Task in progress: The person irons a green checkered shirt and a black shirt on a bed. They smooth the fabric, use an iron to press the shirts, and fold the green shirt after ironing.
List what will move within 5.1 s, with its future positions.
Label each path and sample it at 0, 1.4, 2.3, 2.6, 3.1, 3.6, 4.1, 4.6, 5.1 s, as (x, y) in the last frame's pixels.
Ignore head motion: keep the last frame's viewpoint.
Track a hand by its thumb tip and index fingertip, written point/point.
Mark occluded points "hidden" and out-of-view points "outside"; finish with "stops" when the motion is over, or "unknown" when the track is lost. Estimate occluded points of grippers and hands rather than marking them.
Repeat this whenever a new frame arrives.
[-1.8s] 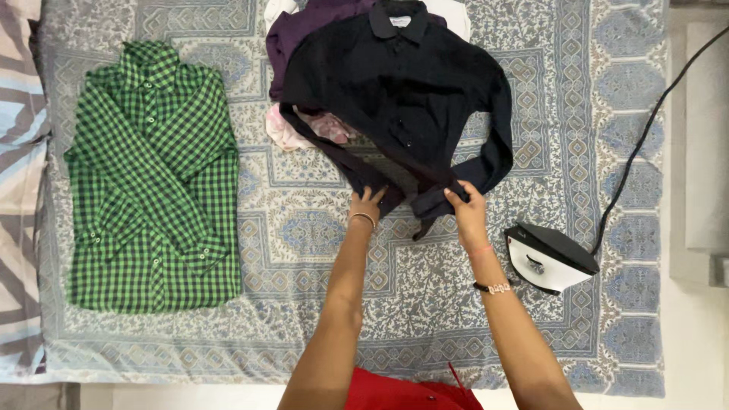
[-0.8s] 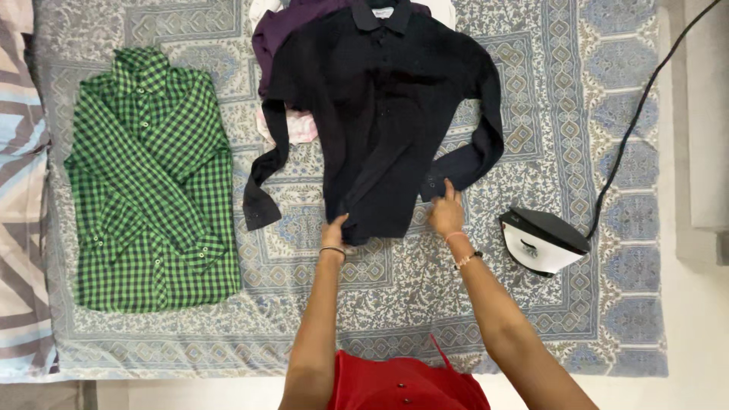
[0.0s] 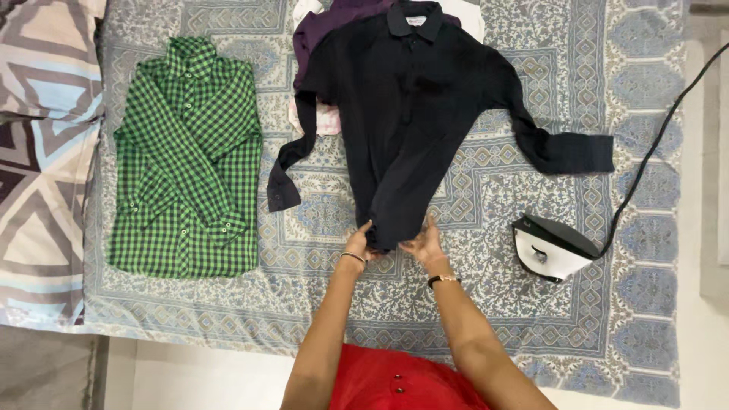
black shirt: (404, 120) (411, 196) (411, 191) (406, 195) (382, 170) (365, 154) (365, 157) (380, 172) (397, 182)
left hand: (367, 218)/(378, 225) (364, 327)/(372, 303) (298, 204)/(299, 186) (293, 185)/(294, 180) (129, 155)/(129, 150) (146, 171)/(130, 166) (190, 162)/(163, 153) (208, 161)/(177, 152) (340, 216)/(339, 192)
right hand: (429, 213)/(410, 220) (449, 336)/(453, 312) (327, 233)/(328, 221) (318, 211)/(339, 188) (307, 167)/(319, 161) (251, 153)/(252, 132) (258, 158)/(260, 137) (285, 159)/(288, 135) (342, 208)/(348, 187)

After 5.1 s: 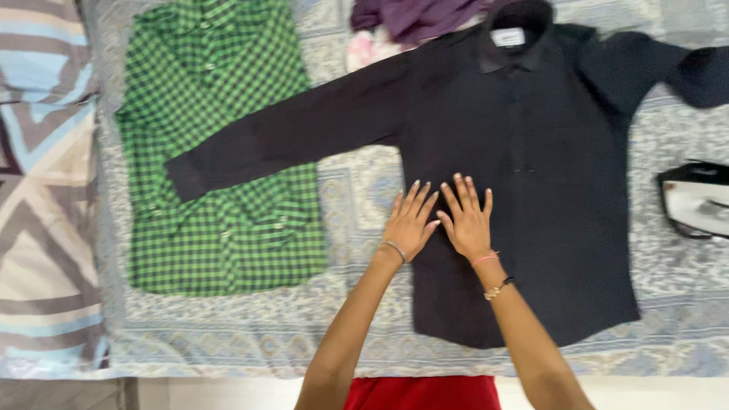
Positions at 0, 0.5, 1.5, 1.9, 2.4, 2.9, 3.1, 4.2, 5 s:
black shirt: (515, 177) (519, 202) (541, 177) (507, 156) (484, 165) (541, 169) (523, 170) (538, 158) (560, 146)
left hand: (437, 223)/(433, 192) (526, 269)/(514, 238) (611, 194)/(609, 175) (683, 76)/(702, 36) (637, 78)/(655, 50) (715, 119)/outside (684, 109)/(700, 93) (706, 75)/(714, 64) outside
right hand: (436, 212)/(443, 185) (569, 257)/(582, 231) outside outside outside outside outside outside outside

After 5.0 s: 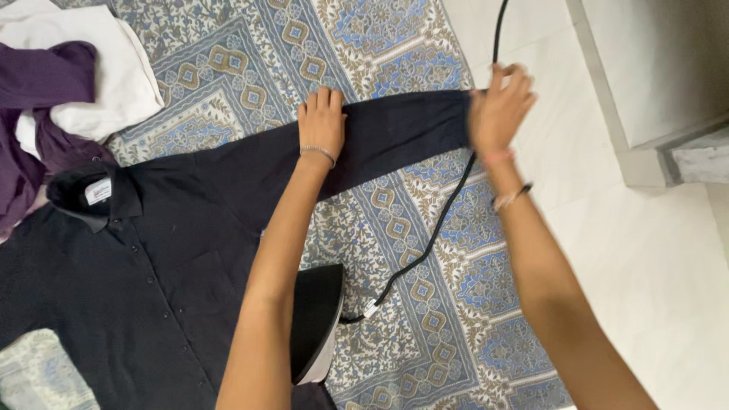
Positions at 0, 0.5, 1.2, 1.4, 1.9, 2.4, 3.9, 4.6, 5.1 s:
black shirt: (169, 313) (165, 325) (183, 322) (166, 323) (174, 315) (159, 328) (244, 280) (256, 279) (270, 275)
left hand: (343, 113)/(339, 101) (331, 179)/(318, 145) (304, 211)/(308, 193) (313, 213)/(311, 195) (285, 203)/(272, 181) (323, 216)/(333, 195) (145, 222)/(119, 210) (227, 300)/(199, 275) (261, 351)/(231, 336)
right hand: (472, 94)/(493, 71) (397, 139)/(416, 101) (370, 187)/(375, 178) (366, 180)/(367, 161) (364, 176)/(368, 172) (400, 171)/(407, 155) (197, 190)/(193, 161) (195, 216)/(188, 186) (273, 352)/(270, 326)

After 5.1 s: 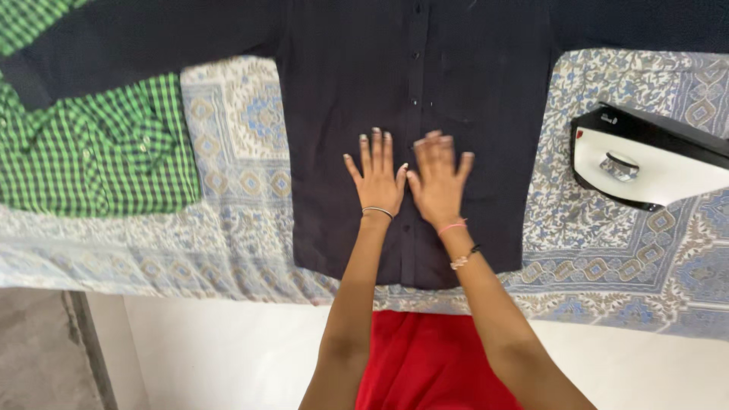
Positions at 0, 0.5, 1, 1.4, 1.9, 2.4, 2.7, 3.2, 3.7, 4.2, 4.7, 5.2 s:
black shirt: (415, 108) (408, 136) (404, 126) (413, 123) (410, 106) (392, 79) (392, 79) (392, 79) (358, 77) (357, 78) (391, 43) (391, 43)
white and black iron: (644, 157) (644, 157) (644, 157) (644, 157) (644, 157) (680, 95) outside outside outside outside outside outside
left hand: (404, 165)/(384, 135) (394, 223)/(371, 202) (420, 268)/(406, 242) (416, 271)/(412, 264) (450, 268)/(449, 250) (528, 174)/(535, 155) (507, 70)/(515, 40) outside outside outside outside outside
right hand: (416, 171)/(429, 141) (427, 236)/(439, 208) (428, 266)/(432, 238) (441, 277)/(440, 262) (459, 278)/(463, 257) (619, 119)/(650, 108) (646, 8)/(676, 8) outside outside outside outside outside

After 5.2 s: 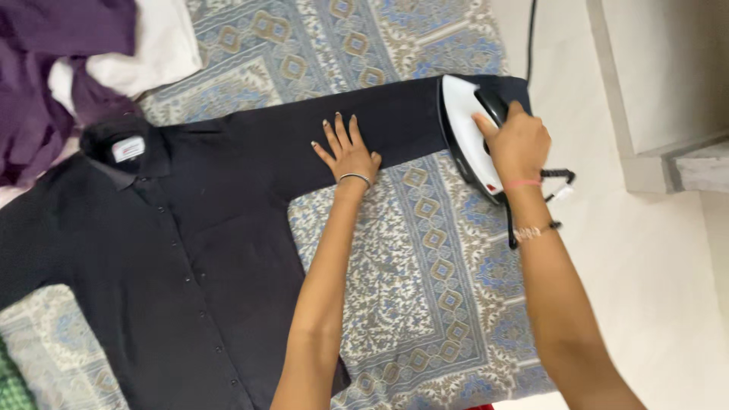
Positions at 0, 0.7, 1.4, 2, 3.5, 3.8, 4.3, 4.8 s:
white and black iron: (478, 134) (554, 141) (527, 137) (531, 143) (441, 122) (411, 155) (345, 151) (255, 141)
left hand: (374, 151)/(357, 115) (460, 123)/(448, 90) (478, 120)/(475, 85) (480, 120)/(477, 84) (394, 124)/(380, 92) (366, 127)/(346, 96) (277, 140)/(246, 113) (208, 133)/(182, 106)
right hand: (471, 117)/(505, 120) (552, 125)/(583, 142) (540, 114)/(565, 127) (538, 124)/(563, 136) (442, 117)/(466, 106) (415, 150)/(437, 138) (347, 148)/(369, 134) (261, 134)/(281, 117)

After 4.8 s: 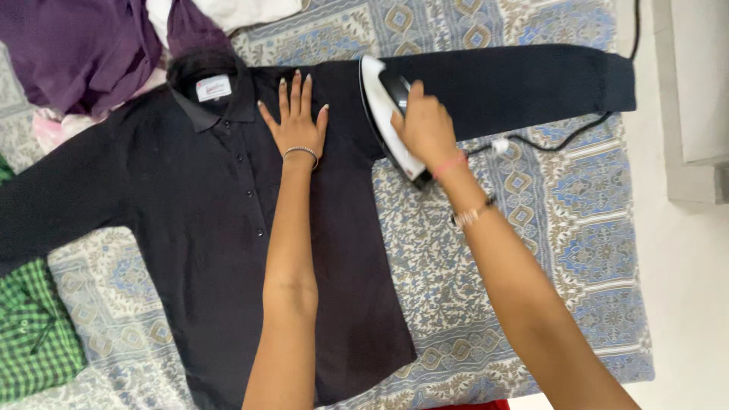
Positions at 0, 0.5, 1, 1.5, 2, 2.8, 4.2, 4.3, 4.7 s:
black shirt: (262, 239) (277, 248) (290, 244) (279, 244) (289, 247) (291, 236) (295, 250) stops
white and black iron: (391, 117) (377, 123) (330, 140) (308, 147) (297, 164) (298, 156) (366, 226) (363, 207) (387, 255)
left hand: (326, 109)/(306, 79) (292, 83)/(277, 70) (294, 83)/(285, 76) (276, 75)/(256, 69) (261, 85)/(264, 90) (267, 127)/(254, 118) (327, 254)/(315, 228) (346, 264)/(331, 237) (360, 271)/(342, 247)
right hand: (395, 112)/(417, 98) (375, 115)/(398, 102) (326, 147)/(347, 134) (309, 151)/(330, 140) (299, 172)/(319, 148) (296, 159)/(316, 138) (370, 222)/(390, 212) (363, 205)/(384, 194) (390, 259)/(411, 243)

